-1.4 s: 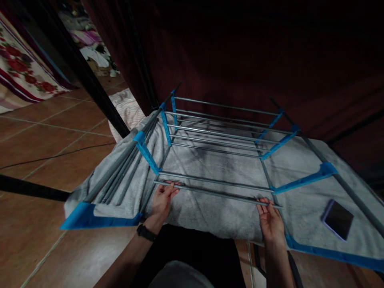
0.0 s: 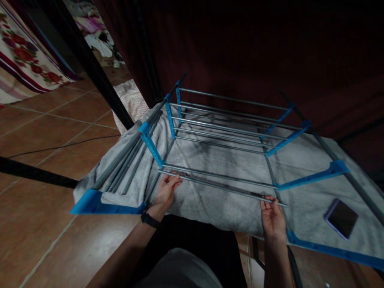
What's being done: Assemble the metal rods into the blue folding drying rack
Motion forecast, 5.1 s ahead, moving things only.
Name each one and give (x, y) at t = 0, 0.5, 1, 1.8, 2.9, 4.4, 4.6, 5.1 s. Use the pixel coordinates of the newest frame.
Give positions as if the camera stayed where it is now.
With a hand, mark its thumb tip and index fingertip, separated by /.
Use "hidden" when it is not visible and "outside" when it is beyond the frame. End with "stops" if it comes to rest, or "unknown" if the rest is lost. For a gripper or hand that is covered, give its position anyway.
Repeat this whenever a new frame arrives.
left hand: (181, 176)/(176, 176) (178, 174)/(173, 175) (169, 171)/(164, 171) (169, 173)/(162, 171) (164, 177)/(159, 175) (169, 183)/(175, 177) (170, 183)/(175, 177) (173, 182)/(179, 177)

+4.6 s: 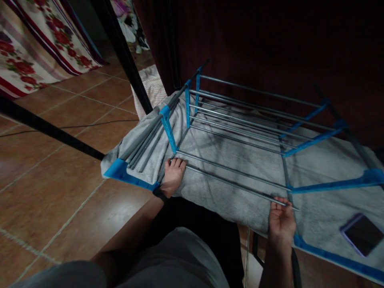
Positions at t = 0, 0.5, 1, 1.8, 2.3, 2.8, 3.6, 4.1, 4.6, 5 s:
silver metal rod: (229, 183) (229, 183) (229, 183) (229, 183) (230, 183) (224, 180) (227, 178) (233, 180) (240, 181) (240, 181)
left hand: (181, 168)/(186, 164) (184, 168)/(189, 165) (190, 171)/(196, 167) (191, 173)/(199, 169) (192, 174)/(200, 169) (192, 169)/(197, 167) (196, 171)/(195, 168) (194, 170)/(196, 165) (190, 164)/(189, 160) (186, 161)/(186, 158)
right hand: (288, 204)/(290, 205) (288, 204)/(289, 205) (287, 203)/(288, 205) (284, 202)/(287, 204) (286, 202)/(286, 203) (283, 201)/(284, 200) (287, 200)/(286, 203) (294, 201)/(292, 201) (312, 206)/(309, 207) (316, 209)/(312, 212)

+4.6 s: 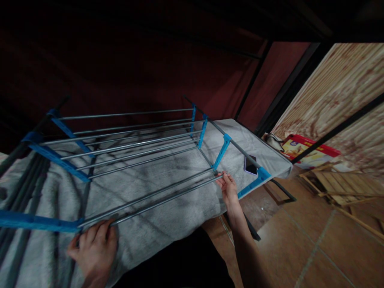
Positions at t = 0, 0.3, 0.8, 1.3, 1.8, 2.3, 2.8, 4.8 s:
silver metal rod: (177, 196) (177, 196) (176, 197) (172, 198) (165, 203) (159, 202) (153, 198) (140, 139)
left hand: (112, 227)/(112, 222) (102, 230)/(103, 225) unknown
right hand: (224, 174)/(224, 175) (227, 173)/(228, 176) (224, 175)/(226, 176) (222, 178)/(224, 177) (218, 183)/(221, 182) (218, 185)/(221, 183) (216, 187)/(219, 185) (167, 235)/(168, 237)

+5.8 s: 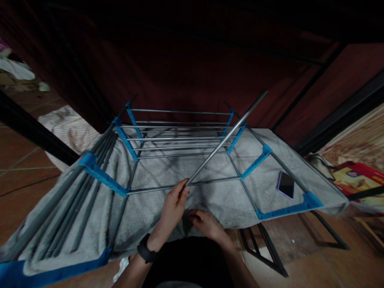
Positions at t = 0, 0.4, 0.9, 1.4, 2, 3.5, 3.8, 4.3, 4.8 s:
silver metal rod: (213, 153) (206, 173) (204, 181) (204, 184) (201, 190) (198, 198) (199, 198) (199, 198) (194, 197)
left hand: (189, 188)/(190, 182) (187, 194)/(190, 187) (183, 198)/(186, 192) (181, 200)/(184, 193) (180, 203)/(184, 196) (175, 210)/(184, 200) (176, 209)/(184, 200) (176, 208)/(184, 199) (174, 205)/(177, 202)
right hand: (192, 220)/(185, 219) (192, 220)/(187, 219) (192, 217)/(190, 221) (202, 205)/(201, 206) (224, 194)/(223, 192) (227, 194)/(228, 193) stops

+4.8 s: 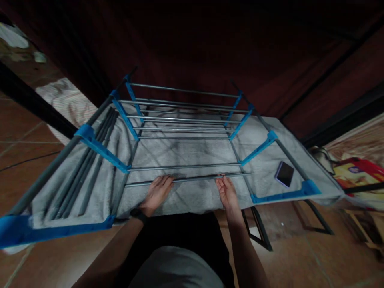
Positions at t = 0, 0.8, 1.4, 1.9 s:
left hand: (172, 184)/(175, 182) (172, 183)/(172, 177) (166, 180)/(167, 179) (149, 181)/(150, 178)
right hand: (224, 177)/(225, 179) (225, 173)/(225, 176) (232, 173)/(232, 173) (234, 173)/(233, 172)

